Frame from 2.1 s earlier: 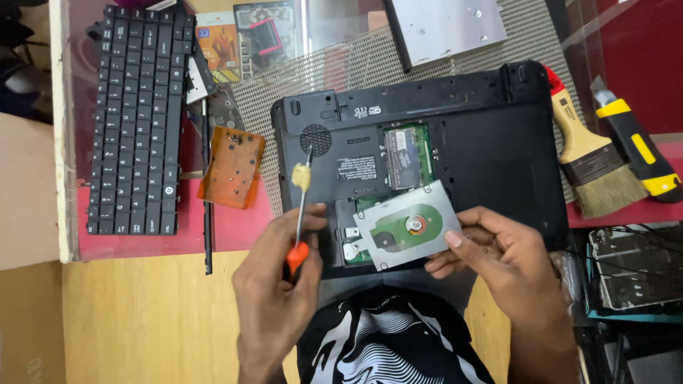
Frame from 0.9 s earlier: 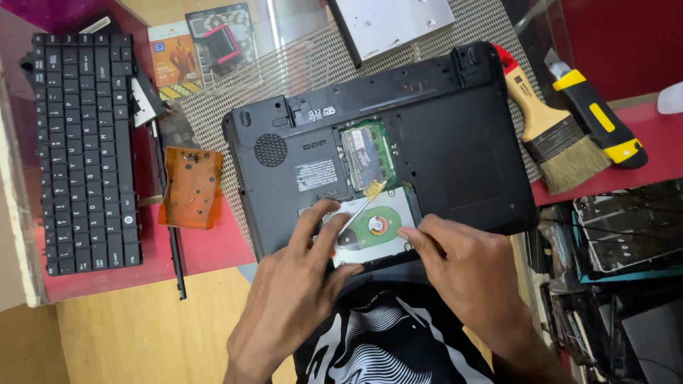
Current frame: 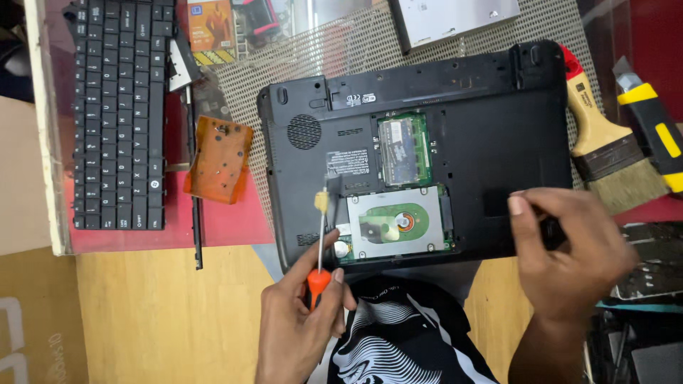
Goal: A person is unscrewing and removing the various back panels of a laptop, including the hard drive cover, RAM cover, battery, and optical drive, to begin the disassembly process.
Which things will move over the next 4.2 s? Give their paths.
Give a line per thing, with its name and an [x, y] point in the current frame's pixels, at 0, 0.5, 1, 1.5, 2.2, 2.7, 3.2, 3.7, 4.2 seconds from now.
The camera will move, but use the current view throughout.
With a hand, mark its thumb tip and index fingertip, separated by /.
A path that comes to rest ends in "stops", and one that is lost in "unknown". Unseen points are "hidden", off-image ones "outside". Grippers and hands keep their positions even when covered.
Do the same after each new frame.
left hand: [340, 279]/[339, 239] [344, 286]/[345, 235] [338, 278]/[344, 237] [337, 282]/[342, 233] [341, 280]/[339, 236] [342, 283]/[306, 225] [347, 288]/[335, 245] [342, 279]/[339, 248] [343, 283]/[346, 252]
right hand: [520, 195]/[519, 205] [523, 187]/[523, 194] [490, 203]/[490, 208] [491, 198]/[490, 204] [443, 224]/[440, 221] [359, 265]/[343, 232] [398, 232]/[369, 234] [380, 237]/[373, 229] [421, 255]/[418, 235]

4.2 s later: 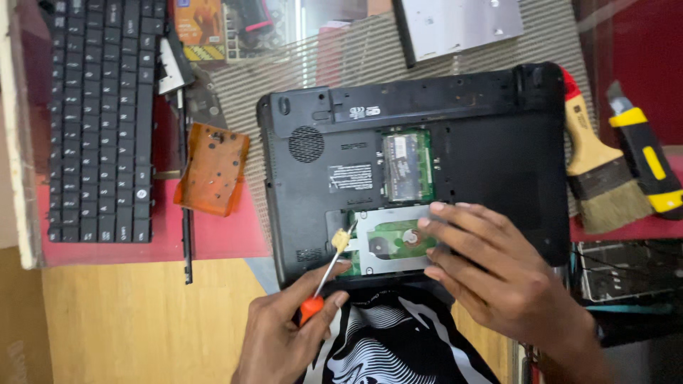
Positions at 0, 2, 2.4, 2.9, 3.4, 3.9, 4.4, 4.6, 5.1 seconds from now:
orange-handled screwdriver: [317, 293] [514, 157] [501, 160] [499, 160] [456, 224] [452, 240] stops
left hand: [344, 304]/[347, 271] [299, 379]/[336, 364] [172, 202]/[168, 200] [212, 207]/[202, 211] [292, 225]/[289, 219] [335, 221]/[351, 223] [351, 224]/[358, 225] [348, 228]/[357, 230] [352, 238]/[356, 248]
right hand: [426, 279]/[423, 259] [499, 196]/[526, 190] [492, 201]/[511, 197] [493, 198]/[516, 192] [479, 263]/[485, 225] [476, 255]/[483, 234] [479, 258]/[479, 236] stops

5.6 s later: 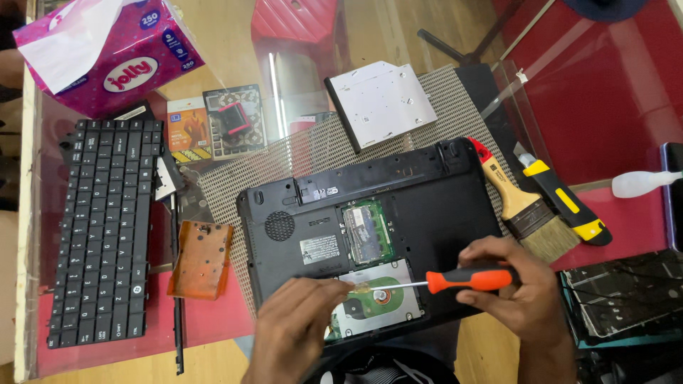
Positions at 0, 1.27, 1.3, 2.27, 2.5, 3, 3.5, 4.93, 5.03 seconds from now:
orange-handled screwdriver: [427, 283] [462, 267] [463, 266] [485, 241] [492, 247] [538, 272] [502, 247] [515, 236] [505, 244]
left hand: [336, 299]/[351, 293] [337, 283]/[357, 268] [335, 283]/[355, 270] [414, 332]/[401, 294] [409, 333]/[401, 295] [388, 338]/[397, 308] [279, 330]/[279, 310] [131, 258]/[28, 241] [147, 251]/[50, 222]
right hand: [458, 301]/[470, 262] [505, 274]/[526, 249] [506, 273]/[527, 248] [529, 257]/[564, 235] [534, 262]/[575, 238] [600, 292]/[595, 294] [548, 256]/[523, 251] [563, 261]/[553, 226] [548, 239]/[536, 242]

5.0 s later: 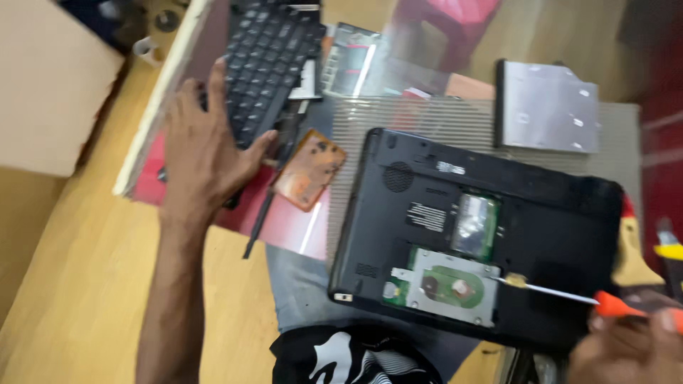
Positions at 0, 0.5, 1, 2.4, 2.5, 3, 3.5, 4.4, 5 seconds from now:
orange-handled screwdriver: [596, 302] [605, 303] [599, 301] [601, 298] [602, 299] [620, 225] [680, 202] [612, 245] [597, 245]
black laptop keyboard: [253, 94] [247, 93] [240, 92] [173, 128] [177, 134] stops
left hand: [278, 137]/[219, 68] [280, 142]/[233, 69] [248, 145]/[222, 89] [187, 157]/[153, 132] [176, 163]/[151, 143] [333, 250]/[344, 245] [337, 246]/[342, 239] [353, 225]/[360, 195] [243, 150]/[217, 129]
right hand: [657, 320]/[634, 316] [674, 319]/outside [665, 322]/[644, 322] [668, 319]/[637, 306] [671, 322]/[637, 312] [620, 261]/[673, 310] [678, 238]/outside [585, 266]/[602, 274] [576, 270]/[594, 267]

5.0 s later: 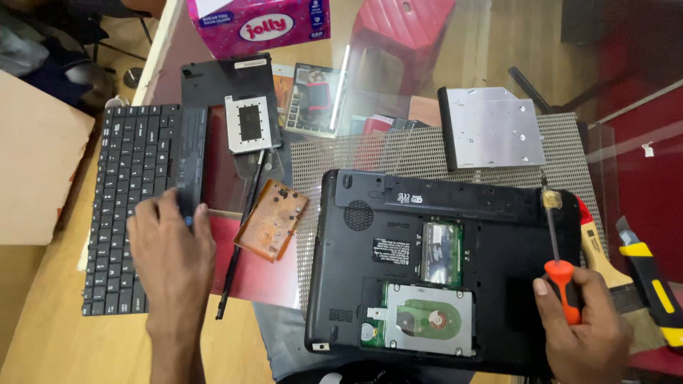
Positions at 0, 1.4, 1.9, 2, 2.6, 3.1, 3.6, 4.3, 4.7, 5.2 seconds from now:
orange-handled screwdriver: [557, 260] [571, 267] [591, 273] [591, 272] [597, 273] [601, 275] [595, 273] [591, 270] [588, 268] [586, 269]
long black laptop battery: [192, 163] [312, 156] [460, 179] [459, 176] [464, 173] [474, 179] [469, 169] [463, 172] stops
silver optical drive: [491, 128] [491, 128] [491, 128] [491, 128] [498, 117] [501, 118] [497, 114] stops
left hand: [201, 215]/[173, 197] [290, 220]/[302, 189] [448, 179]/[427, 181] [448, 172]/[422, 175] [456, 171]/[450, 183] [465, 172]/[435, 174] [462, 160]/[435, 173] [453, 160]/[429, 169] [451, 163]/[429, 168] [467, 210]/[463, 172]
right hand: [543, 288]/[559, 282] [556, 295]/[564, 284] [573, 301]/[573, 296] [574, 300]/[573, 297] [578, 301]/[577, 298] [580, 301]/[580, 299] [577, 300]/[577, 297] [575, 298]/[572, 296] stops

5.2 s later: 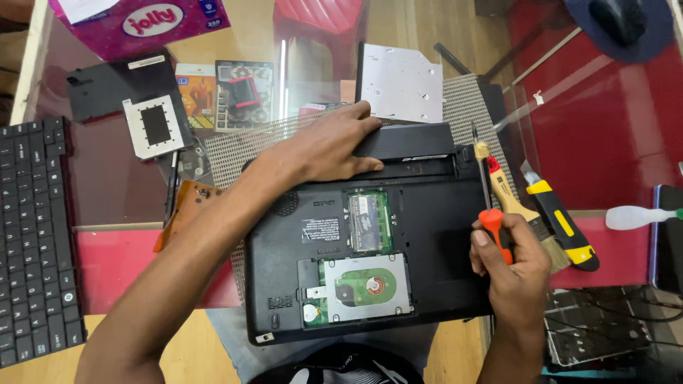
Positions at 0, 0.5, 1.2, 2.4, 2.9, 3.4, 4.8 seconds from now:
orange-handled screwdriver: [489, 209] [489, 208] [487, 211] [496, 212] [493, 212] [491, 214] [204, 303]
long black laptop battery: [382, 144] [388, 155] [387, 163] [381, 167] stops
left hand: [384, 176]/[377, 140] [393, 162]/[382, 149] [401, 197]/[383, 158] [457, 335]/[473, 329] unknown

